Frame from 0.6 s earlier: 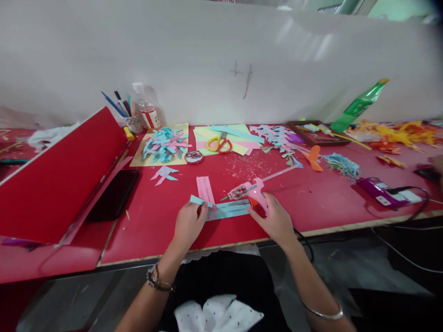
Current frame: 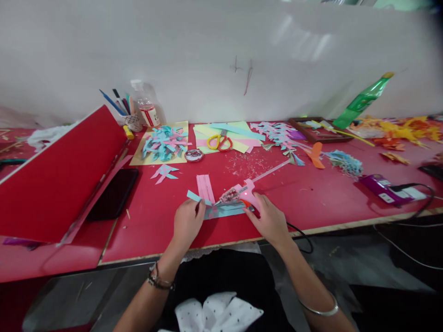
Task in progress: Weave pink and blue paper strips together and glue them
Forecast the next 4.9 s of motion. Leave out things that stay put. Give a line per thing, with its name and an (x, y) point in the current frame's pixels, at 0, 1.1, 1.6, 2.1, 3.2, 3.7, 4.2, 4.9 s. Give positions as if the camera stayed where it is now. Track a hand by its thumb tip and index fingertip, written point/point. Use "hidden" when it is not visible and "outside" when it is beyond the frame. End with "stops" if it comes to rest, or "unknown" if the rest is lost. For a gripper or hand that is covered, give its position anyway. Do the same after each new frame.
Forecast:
pink hot glue gun: (246, 193) (255, 192) (266, 192) (275, 191) (278, 167) (274, 173) stops
left hand: (202, 201)/(202, 211) (202, 201)/(205, 208) (202, 201)/(205, 210) (202, 201)/(204, 209) (203, 201)/(206, 209) (212, 209)/(209, 209) (212, 211)/(209, 209) (209, 212)/(210, 208)
right hand: (247, 208)/(251, 193) (259, 205)/(261, 194) (271, 205)/(273, 193) (280, 204)/(282, 194) (277, 182)/(285, 173) (221, 193)/(218, 181) (239, 190)/(234, 185) (245, 198)/(238, 191)

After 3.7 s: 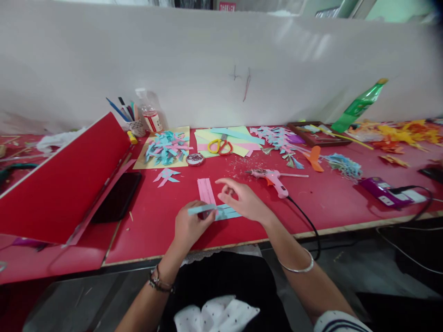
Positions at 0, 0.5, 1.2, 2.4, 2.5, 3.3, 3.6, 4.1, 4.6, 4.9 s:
woven pink and blue paper strips: (217, 208) (219, 209) (218, 209) (218, 208) (218, 208) (218, 208) (218, 208) (217, 208) (211, 208) (206, 212)
left hand: (213, 211)/(210, 212) (213, 213)/(210, 212) (210, 215)/(211, 211) (210, 215)/(210, 210) (209, 215)/(211, 210) (209, 214)/(211, 209) (209, 215)/(211, 209) (205, 213)/(204, 203) (199, 216)/(201, 205) (194, 222)/(197, 213)
right hand: (221, 195)/(218, 184) (239, 192)/(234, 188) (245, 200)/(238, 194) (233, 218)/(233, 206) (237, 216)/(237, 205) (229, 225)/(227, 207) (240, 221)/(238, 206) (237, 220)/(235, 198) (220, 223)/(217, 203) (208, 230)/(206, 210)

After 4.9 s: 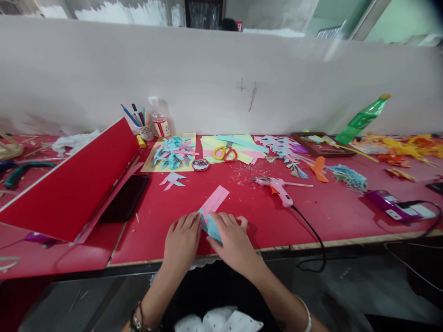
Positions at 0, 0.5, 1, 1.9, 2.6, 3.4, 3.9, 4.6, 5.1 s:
pink hot glue gun: (277, 185) (277, 185) (277, 185) (277, 185) (277, 185) (277, 185) (276, 186) (249, 191) (238, 193)
left hand: (198, 227)/(202, 218) (195, 213)/(208, 204) (206, 208)/(213, 205) (200, 209)/(215, 206) (210, 208)/(212, 202) (218, 205)/(212, 199) (206, 192)/(206, 200) (198, 188)/(200, 202) (197, 188)/(199, 202)
right hand: (212, 235)/(211, 215) (236, 207)/(229, 199) (230, 211)/(225, 202) (225, 213)/(225, 199) (235, 201)/(230, 193) (228, 190)/(230, 197) (276, 193)/(283, 190) (247, 207)/(258, 195) (239, 208)/(245, 195)

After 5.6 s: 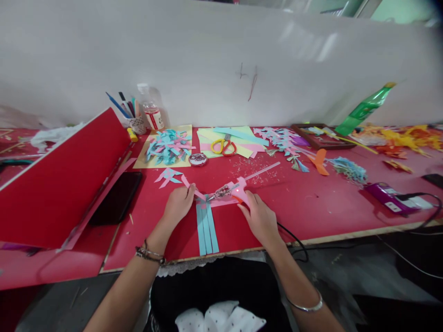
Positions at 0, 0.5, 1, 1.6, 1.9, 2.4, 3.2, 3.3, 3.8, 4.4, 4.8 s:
pink hot glue gun: (238, 189) (245, 190) (254, 189) (262, 189) (268, 190) (274, 190) (276, 167) (271, 170) stops
left hand: (195, 185)/(197, 200) (195, 185)/(198, 199) (195, 184)/(198, 199) (195, 185)/(198, 198) (195, 184)/(198, 200) (195, 184)/(197, 199) (196, 184)/(197, 200) (196, 184)/(198, 200) (208, 196)/(208, 194) (206, 202)/(210, 197) (205, 202)/(210, 199)
right hand: (241, 204)/(245, 192) (249, 204)/(252, 193) (259, 204)/(261, 193) (267, 203)/(270, 192) (273, 203)/(275, 193) (278, 203)/(281, 192) (275, 182)/(282, 173) (272, 179)/(277, 173) (212, 188)/(210, 173) (233, 191)/(229, 190) (240, 194)/(235, 192)

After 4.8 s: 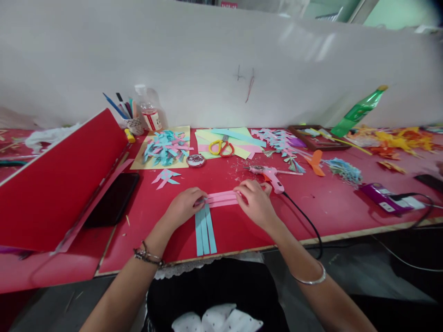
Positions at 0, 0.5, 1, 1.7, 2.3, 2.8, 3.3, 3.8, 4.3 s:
woven pink and blue paper strips: (208, 209) (208, 209) (208, 210) (207, 208) (207, 208) (212, 210) (203, 158) (213, 211) (213, 202)
left hand: (203, 203)/(208, 200) (204, 203)/(207, 201) (203, 201)/(208, 202) (201, 196)/(205, 194) (203, 200)/(200, 198) (201, 201)/(199, 203) (191, 162)/(191, 161) (196, 223)/(202, 213) (205, 214)/(200, 207)
right hand: (237, 195)/(232, 193) (215, 219)/(215, 202) (231, 213)/(232, 199) (240, 209)/(240, 197) (246, 206)/(246, 197) (247, 205)/(246, 197) (253, 204)/(250, 196) (259, 201)/(256, 195) (247, 209)/(244, 200)

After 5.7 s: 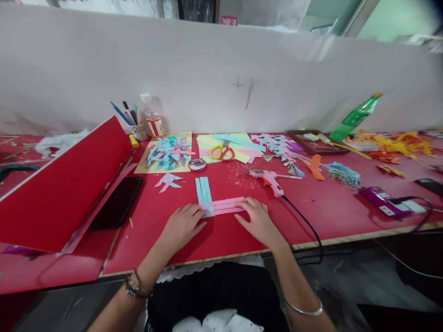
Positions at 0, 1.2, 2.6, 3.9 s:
pink hot glue gun: (269, 177) (269, 177) (251, 203) (251, 205)
left hand: (204, 223)/(207, 215) (216, 220)/(206, 218) (194, 213)/(198, 224) (194, 212)/(200, 222)
right hand: (239, 215)/(235, 208) (227, 208)/(227, 214) (249, 220)/(257, 202) (256, 218)/(257, 204)

